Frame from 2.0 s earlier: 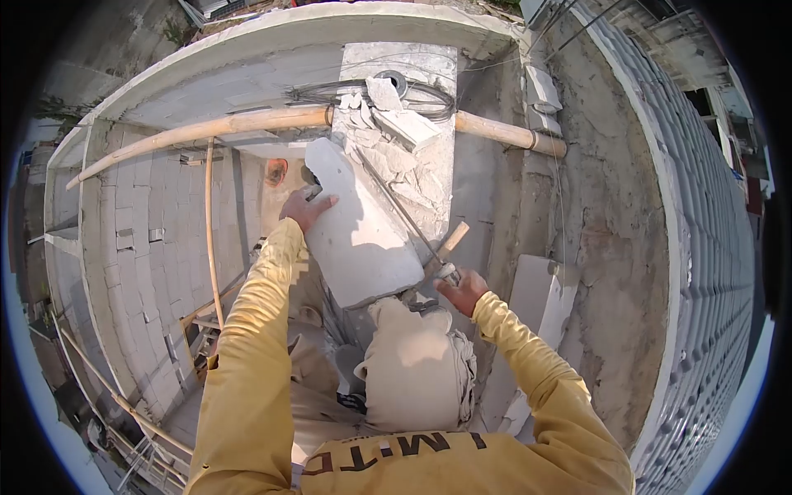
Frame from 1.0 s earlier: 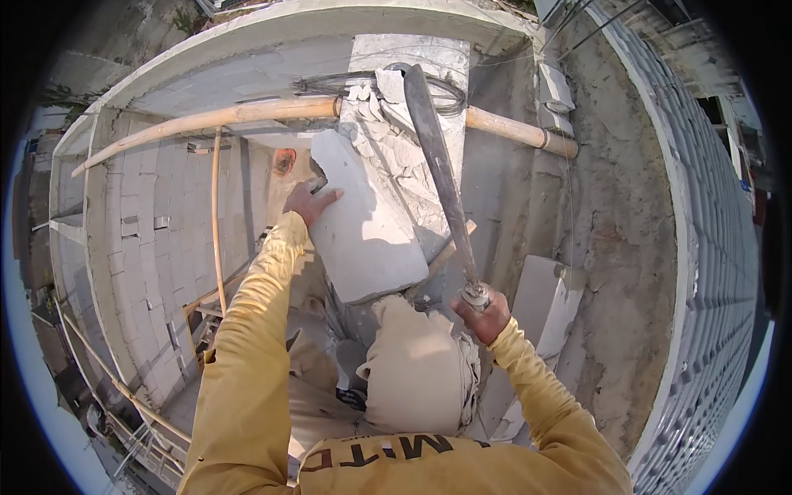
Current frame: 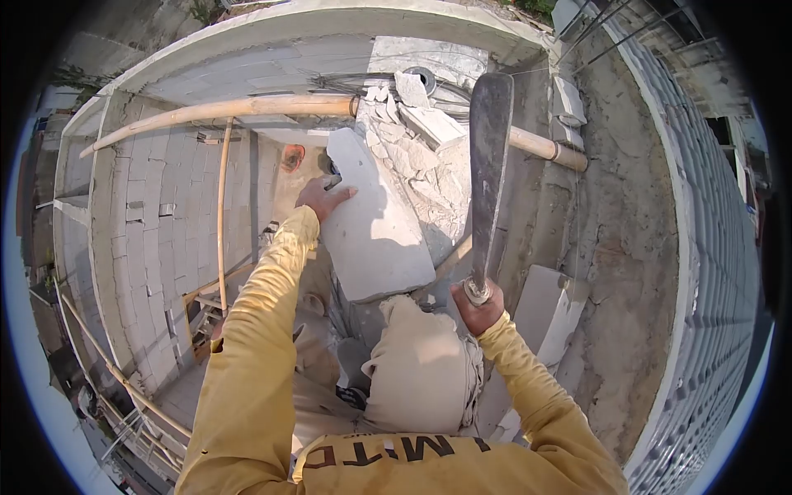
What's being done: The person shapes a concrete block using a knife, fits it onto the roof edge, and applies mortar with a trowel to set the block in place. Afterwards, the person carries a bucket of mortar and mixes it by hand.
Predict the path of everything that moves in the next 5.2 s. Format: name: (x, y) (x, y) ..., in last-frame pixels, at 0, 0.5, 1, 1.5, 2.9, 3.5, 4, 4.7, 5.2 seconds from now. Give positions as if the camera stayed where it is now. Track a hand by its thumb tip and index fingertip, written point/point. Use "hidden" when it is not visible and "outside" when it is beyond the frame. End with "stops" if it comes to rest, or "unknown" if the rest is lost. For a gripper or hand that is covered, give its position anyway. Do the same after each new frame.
large white concrete block: (375, 223) (371, 221) (374, 222) (372, 222) (372, 220) (370, 224) (364, 243) (379, 218) (368, 229)
long machete knife: (488, 186) (458, 145) (442, 152) (419, 189) (397, 186) (431, 196) (446, 203) (443, 100) (379, 139)
left hand: (352, 194)/(336, 181) (351, 192)/(334, 183) (352, 193)/(336, 181) (352, 190)/(337, 179) (353, 195)/(337, 183) (355, 139)/(348, 138) (331, 190)/(320, 154) (397, 262)/(340, 202) (392, 266)/(329, 206)
right hand: (451, 291)/(460, 290) (432, 281)/(441, 271) (437, 267)/(446, 267) (441, 271)/(449, 268) (414, 245)/(440, 260) (421, 286)/(441, 279) (425, 294)/(441, 288) (453, 297)/(487, 263) (443, 304)/(466, 269)

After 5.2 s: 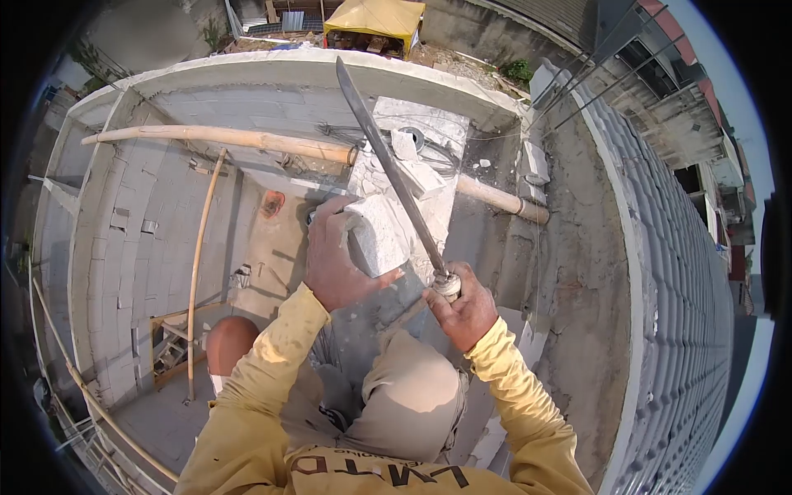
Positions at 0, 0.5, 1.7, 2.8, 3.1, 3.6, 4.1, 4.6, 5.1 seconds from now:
long machete knife: (392, 173) (412, 172) (405, 187) (412, 222) (524, 169) (492, 166) (420, 177) (467, 170) (461, 180)
right hand: (430, 297)/(447, 273) (437, 290)/(453, 268) (433, 281)/(443, 265) (435, 290)/(442, 281) (449, 257)/(454, 243) (440, 264)/(443, 253) (434, 265)/(439, 257) (438, 274)/(444, 272) (426, 284)/(433, 278)

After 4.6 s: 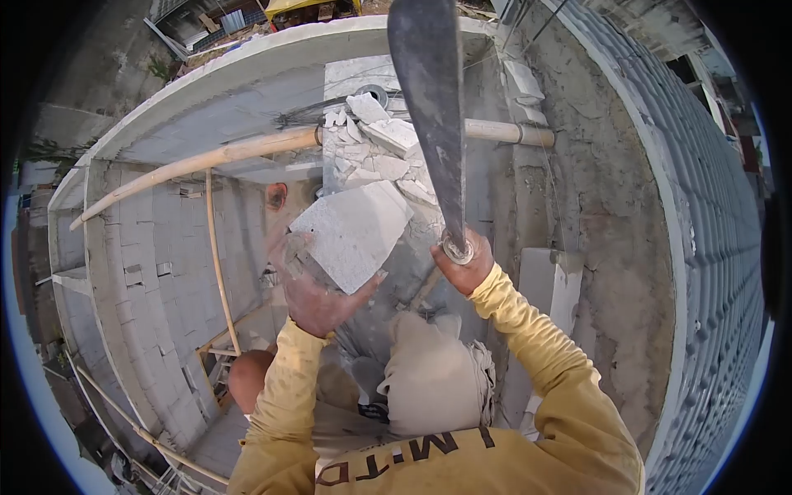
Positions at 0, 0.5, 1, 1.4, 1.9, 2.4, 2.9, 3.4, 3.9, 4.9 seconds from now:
large white concrete block: (353, 231) (349, 234) (350, 236) (354, 234) (352, 234) (353, 234) (349, 235) (351, 237) (356, 233) (369, 259)
long machete knife: (437, 118) (437, 130) (392, 189) (413, 135) (391, 180) (452, 112) (550, 138) (418, 151) (407, 202) (424, 249)
left hand: (378, 275)/(311, 237) (378, 275)/(309, 236) (377, 275)/(306, 232) (374, 273)/(305, 229) (378, 274)/(305, 232) (376, 274)/(304, 231) (377, 278)/(306, 232) (378, 277)/(308, 230) (375, 279)/(299, 208) (353, 336)/(328, 278)
right hand: (436, 252)/(444, 247) (428, 263)/(436, 252) (437, 251)/(443, 242) (434, 247)/(438, 236) (433, 243)/(437, 229) (431, 260)/(437, 245) (428, 275)/(439, 261) (430, 272)/(439, 262) (442, 273)/(447, 269) (419, 301)/(439, 257)

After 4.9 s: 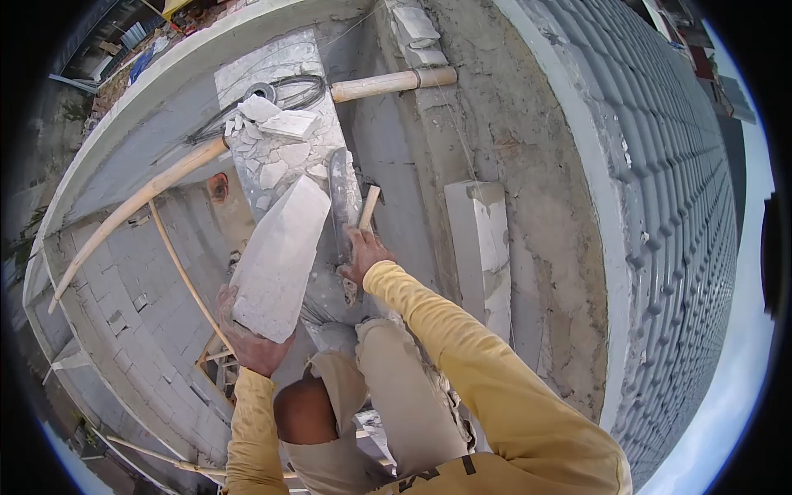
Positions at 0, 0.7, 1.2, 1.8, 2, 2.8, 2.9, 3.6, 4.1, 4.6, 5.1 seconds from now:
large white concrete block: (280, 259) (259, 289) (318, 402) (542, 148) (533, 107) (492, 46) (488, 49) (455, 93) (452, 97) stops
left hand: (289, 320)/(250, 289) (253, 337)/(203, 304) (283, 490)/(211, 329) (279, 327)/(220, 208) (250, 343)/(221, 301) (199, 338)/(203, 341) (199, 333)/(206, 336) (195, 353)/(204, 351) (198, 350)/(205, 343) (204, 340)/(207, 353) (203, 316)/(205, 317)
right hand: (342, 271)/(350, 226) (306, 278)/(271, 234) (393, 420)/(391, 322) (545, 238)/(597, 190) (533, 159)/(580, 136) (489, 83)/(537, 66) (480, 82)/(531, 70) (452, 121)/(489, 106) (445, 123)/(484, 109) (452, 149)/(467, 113) (457, 150)/(468, 112)

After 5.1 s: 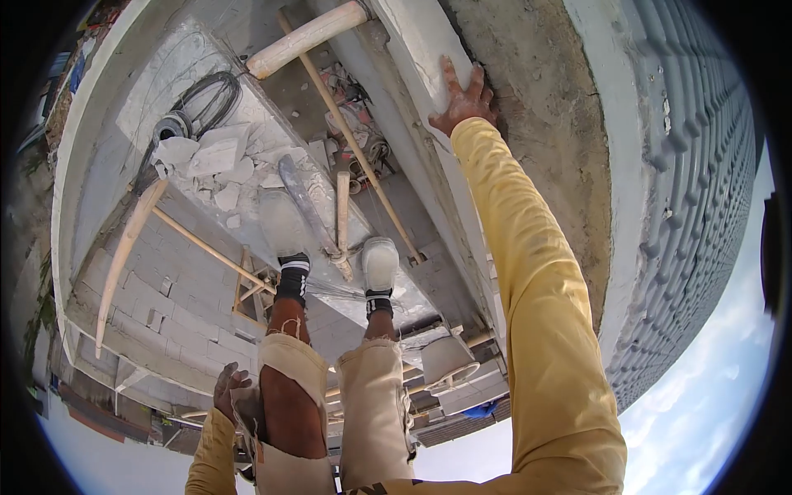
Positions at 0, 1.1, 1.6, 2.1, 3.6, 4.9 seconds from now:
large white concrete block: (423, 47) (424, 49) (427, 58) (429, 53) (441, 68) (440, 70)
left hand: (235, 375)/(235, 365) (250, 377)/(248, 366) (231, 373)/(229, 362) (218, 375)/(214, 361) (484, 152)/(493, 120) (179, 164)/(171, 132)
right hand: (436, 118)/(446, 60) (443, 131)/(464, 76) (453, 139)/(467, 89) (452, 146)/(471, 93) (387, 333)/(386, 322) (363, 308)/(367, 301)

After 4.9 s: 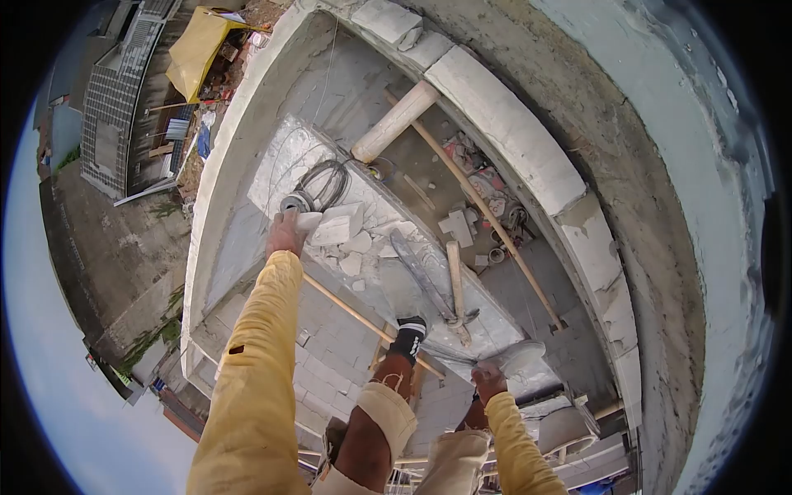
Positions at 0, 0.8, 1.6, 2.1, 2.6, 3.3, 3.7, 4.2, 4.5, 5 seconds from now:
mortar trowel with wooden handle: (567, 451) (567, 451) (567, 451) (567, 451) (560, 446) (564, 444) (571, 445) (560, 461) (551, 483) (564, 410)
small white block offcut: (306, 222) (365, 47) hidden hidden hidden hidden hidden hidden hidden hidden
left hand: (303, 234)/(294, 209) (395, 41)/(362, 43) (334, 317)/(323, 302) (687, 430)/(714, 405) (740, 347)/(746, 302) (717, 395)/(736, 360) (712, 407)/(733, 376) (718, 375)/(736, 340) (677, 440)/(711, 416) (452, 440)/(437, 399)
right hand: (473, 371)/(479, 365) (464, 376)/(468, 372) (517, 430)/(515, 424) (552, 464)/(559, 461) (553, 450)/(556, 448) (553, 450)/(548, 452) (555, 455)/(550, 454) (539, 465)/(532, 463) (523, 487)/(517, 486) (530, 444)/(540, 439)

